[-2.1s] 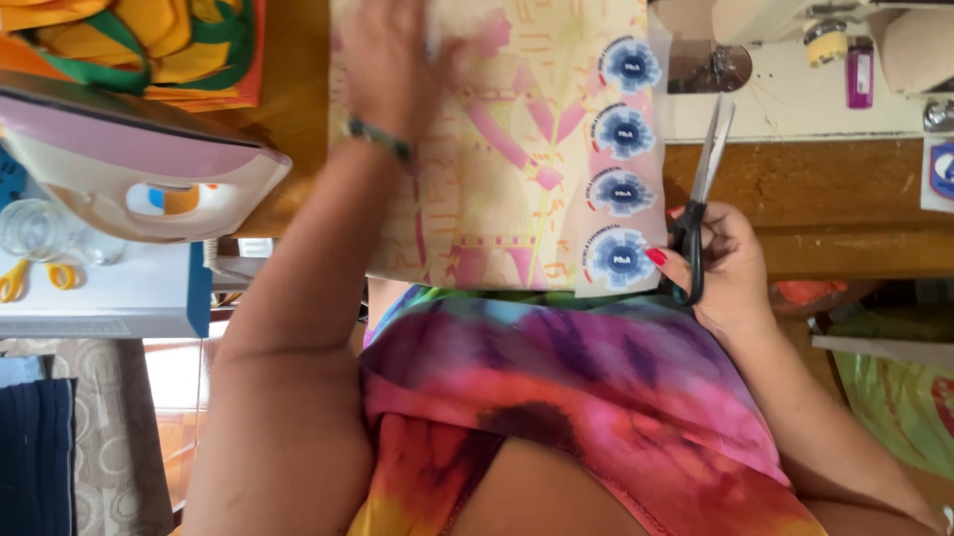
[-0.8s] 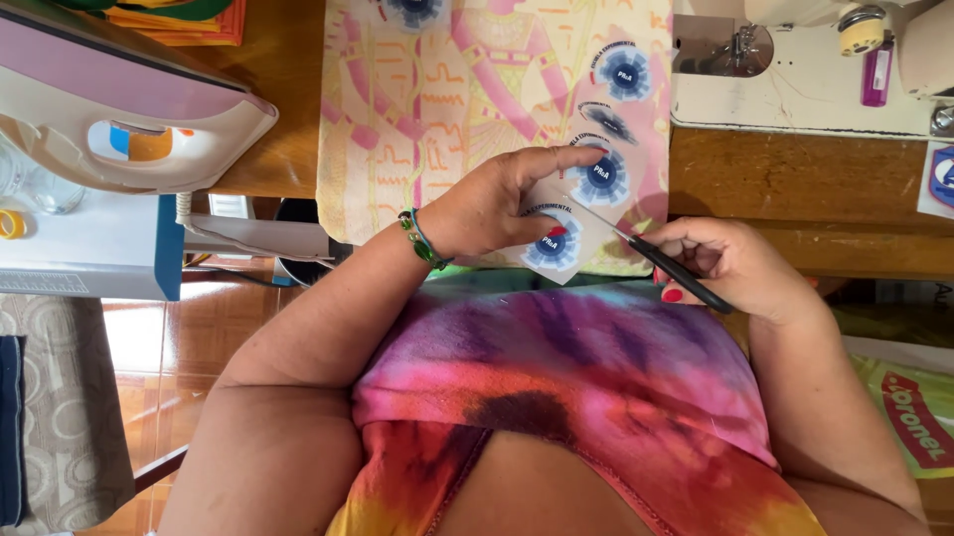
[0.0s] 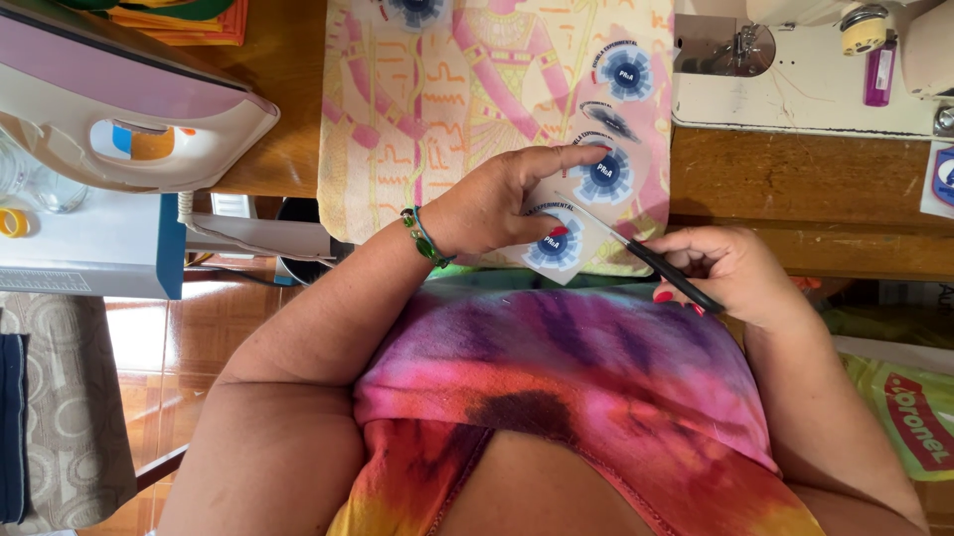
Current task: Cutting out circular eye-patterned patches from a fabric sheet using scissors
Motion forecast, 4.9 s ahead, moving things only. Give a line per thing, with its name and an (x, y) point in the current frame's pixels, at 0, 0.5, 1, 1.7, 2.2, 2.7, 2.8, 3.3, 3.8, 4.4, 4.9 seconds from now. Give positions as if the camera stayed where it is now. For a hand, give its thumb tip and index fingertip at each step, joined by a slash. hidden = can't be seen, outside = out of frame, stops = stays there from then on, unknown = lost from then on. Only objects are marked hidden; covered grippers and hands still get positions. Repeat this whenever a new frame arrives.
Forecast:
black-handled scissors: (638, 250) (627, 250) (703, 178) (708, 178) (703, 176) (697, 258) (683, 254) (651, 239) (643, 244) (644, 253) (706, 177)
strip of blue round patches: (599, 161) (612, 174) (638, 149) (630, 151) (630, 154) (580, 157) (591, 165) (594, 176) (591, 180) (594, 186) (626, 198)
single blue round patch: hidden hidden (576, 274) outside outside stops
left hand: (560, 229)/(603, 154) (571, 246)/(620, 176) (583, 258)/(634, 178) outside (607, 205)/(624, 139) (566, 205)/(594, 149) (573, 218)/(605, 158) (566, 226)/(606, 162) (560, 232)/(605, 166) (562, 242)/(609, 175) (588, 271)/(636, 205)
right hand: (657, 297)/(645, 247) (645, 300)/(636, 255) (671, 232)/(708, 172) (664, 229)/(696, 192) (653, 228)/(681, 190) (718, 316)/(702, 256) (703, 304)/(686, 248) (674, 286)/(653, 232) (666, 287)/(649, 241) (660, 308)/(647, 250) (658, 221)/(695, 180)

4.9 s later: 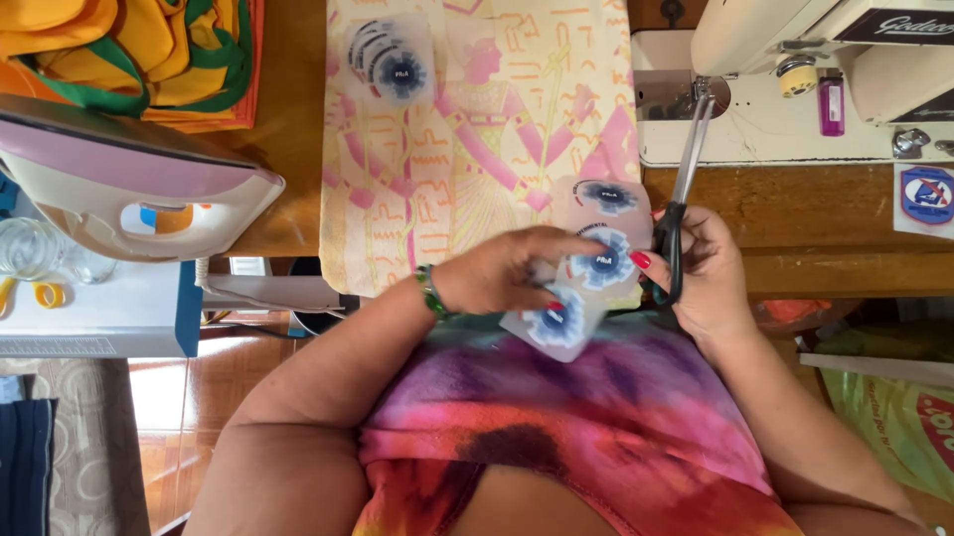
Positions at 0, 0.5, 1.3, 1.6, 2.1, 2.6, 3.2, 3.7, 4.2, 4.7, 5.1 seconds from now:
black-handled scissors: (675, 210) (681, 212) (656, 259) (658, 280) (630, 277) (618, 280) (703, 259) (756, 230) (788, 172) (771, 161) (771, 161)
strip of blue round patches: (604, 234) (611, 232) (549, 208) (558, 224) (561, 241) (584, 226) (445, 77) (395, 63) hidden hidden hidden
stack of blue round patches: (389, 63) (389, 63) (389, 63) (389, 63) (389, 63) (389, 63) (389, 63) (389, 63) (410, 65) (425, 65) (417, 62)
single blue round patch: (555, 319) (408, 71) (387, 82) (387, 82) (387, 82) (387, 82) (387, 82) hidden hidden hidden hidden
single blue round patch: hidden hidden hidden hidden hidden (545, 297) (451, 164) (391, 112) hidden hidden hidden
left hand: (565, 306)/(601, 242) (391, 51)/(403, 16) (537, 241)/(546, 171) (536, 254)/(557, 189) (537, 267)/(570, 203) (544, 281)/(579, 215) (438, 148)/(435, 70) (360, 96)/(372, 31) (422, 68)/outside (405, 78)/(366, 11) (412, 74)/(364, 16)
right hand: (635, 254)/(666, 214) (645, 260)/(672, 222) (670, 316)/(657, 256) (678, 324)/(656, 270) (654, 319)/(630, 270) (645, 317)/(625, 276) (712, 312)/(707, 255) (752, 276)/(762, 229) (779, 205)/(800, 177) (849, 183)/(853, 171) (906, 189)/(919, 182)

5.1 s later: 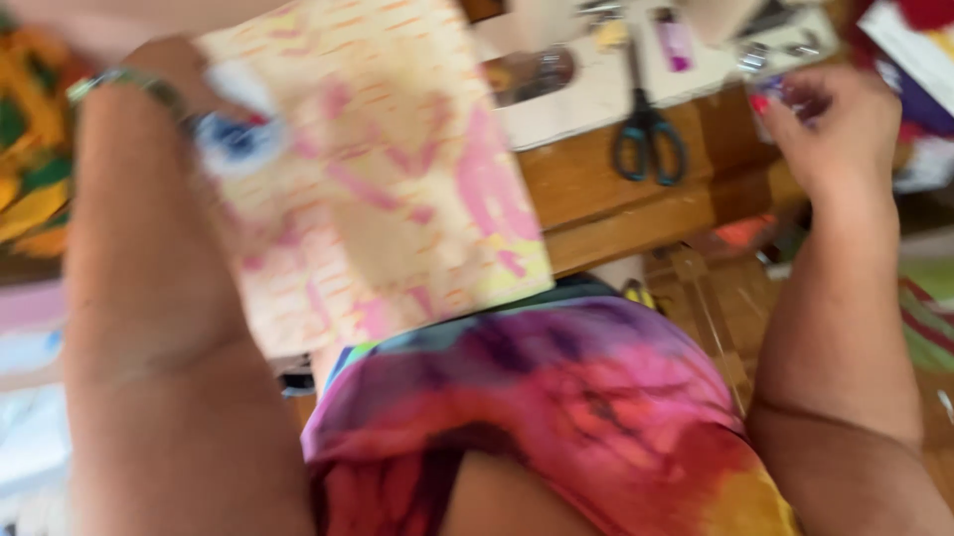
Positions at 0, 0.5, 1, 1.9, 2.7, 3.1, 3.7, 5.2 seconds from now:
stack of blue round patches: (238, 127) (266, 242) (343, 270) (336, 230) (333, 228) (344, 222) (343, 231) (341, 215)
left hand: (279, 127)/(219, 83) (383, 173)/(351, 120) (384, 231)/(409, 212) (418, 230)/(361, 177) (422, 216)/(359, 154) (427, 216)/(374, 164) (427, 225)/(373, 166) (429, 206)/(383, 158)
right hand: (770, 103)/(780, 93) (432, 220)/(415, 119) (440, 243)/(437, 209) (414, 212)/(434, 150) (422, 201)/(429, 133) (433, 198)/(443, 138) (425, 208)/(439, 166) (423, 202)/(430, 134)

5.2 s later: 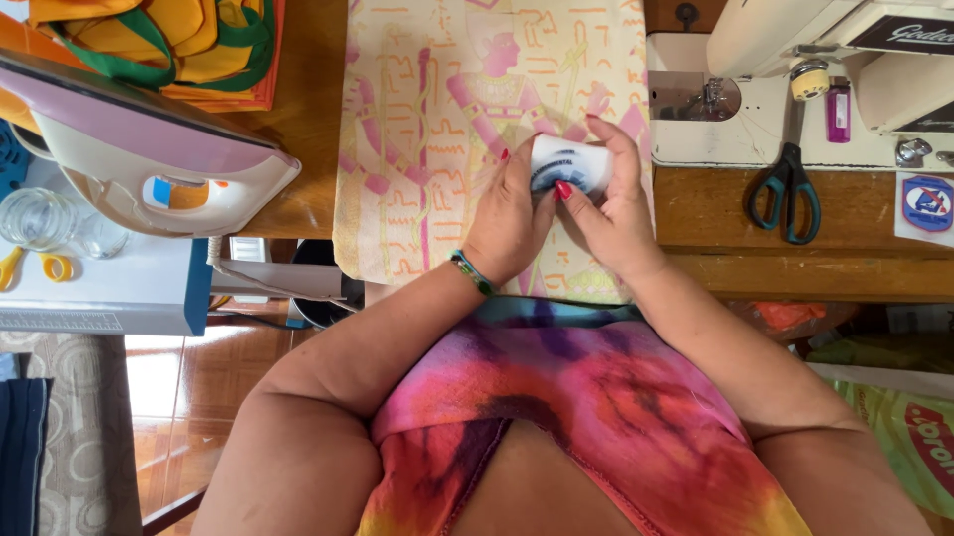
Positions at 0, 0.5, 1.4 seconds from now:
left hand: (560, 192)/(537, 132) (551, 198)/(534, 131) (547, 193)/(547, 165)
right hand: (564, 185)/(600, 124) (564, 181)/(608, 115) (571, 188)/(596, 143)

